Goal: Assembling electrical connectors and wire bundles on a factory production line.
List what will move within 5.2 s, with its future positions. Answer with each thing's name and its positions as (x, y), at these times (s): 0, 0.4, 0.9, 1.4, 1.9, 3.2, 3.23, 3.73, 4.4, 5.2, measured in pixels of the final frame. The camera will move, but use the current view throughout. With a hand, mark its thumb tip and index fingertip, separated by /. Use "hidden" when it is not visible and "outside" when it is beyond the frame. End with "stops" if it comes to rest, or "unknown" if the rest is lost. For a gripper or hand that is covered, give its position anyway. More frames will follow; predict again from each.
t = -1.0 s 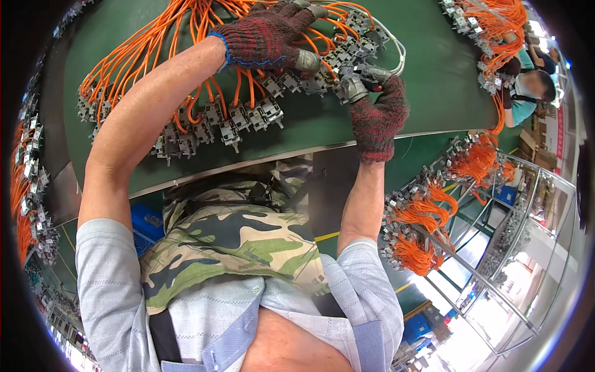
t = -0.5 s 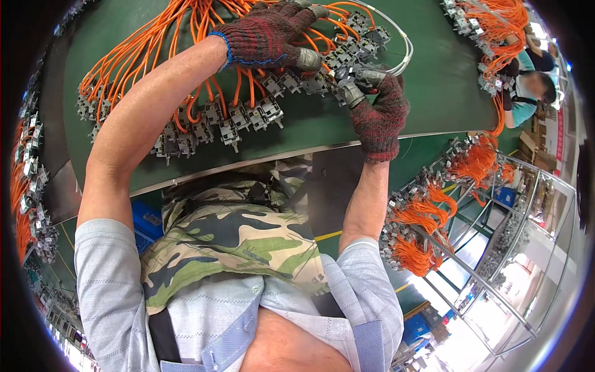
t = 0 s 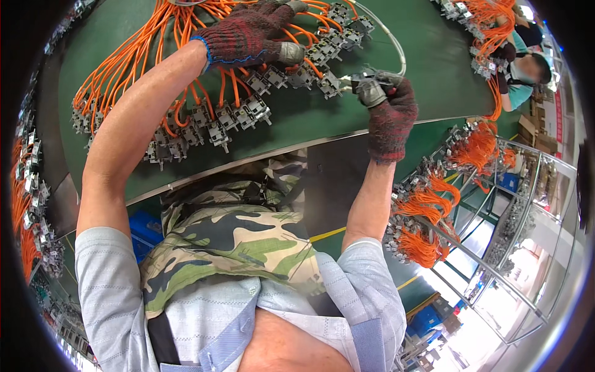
orange wire bundle with metal connectors: (206, 67) (205, 69) (202, 74) (204, 76) (208, 75) (213, 75) (214, 75) (215, 77) (214, 77) (227, 63)
handheld test plug with white cable: (367, 81) (361, 80) (324, 63) (327, 62) (322, 64) (305, 84) (305, 85) (297, 106) (274, 107) (348, 56)
left hand: (304, 52)/(309, 20) (299, 56)/(306, 18) (238, 37)/outside (100, 99)/(82, 78) (87, 101)/(78, 84) (88, 101)/(82, 88) unknown
right hand: (366, 81)/(375, 74) (352, 83)/(364, 78) (308, 71)/(322, 60) (315, 69)/(329, 58) (304, 74)/(317, 62) (289, 86)/(307, 80) (289, 86)/(307, 80) (286, 115)/(302, 106) (263, 116)/(281, 103) (335, 59)/(349, 57)

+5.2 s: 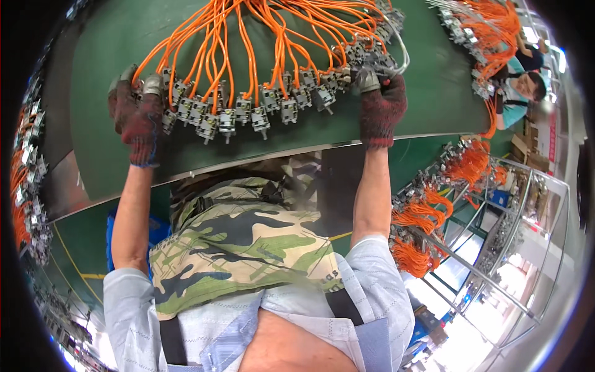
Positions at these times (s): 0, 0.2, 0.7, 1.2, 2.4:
orange wire bundle with metal connectors: (260, 60) (277, 58) stops
handheld test plug with white cable: (374, 71) (397, 70) (393, 73) (389, 72) (377, 86)
left hand: (152, 76)/(133, 67) (185, 91)/(160, 71) (186, 127)/(160, 86) (204, 134)/(165, 84) (204, 136)/(164, 83)
right hand: (363, 72)/(373, 71) (391, 70)/(399, 70) (385, 73)/(391, 70) (379, 75)/(388, 70) (380, 89)/(384, 86)

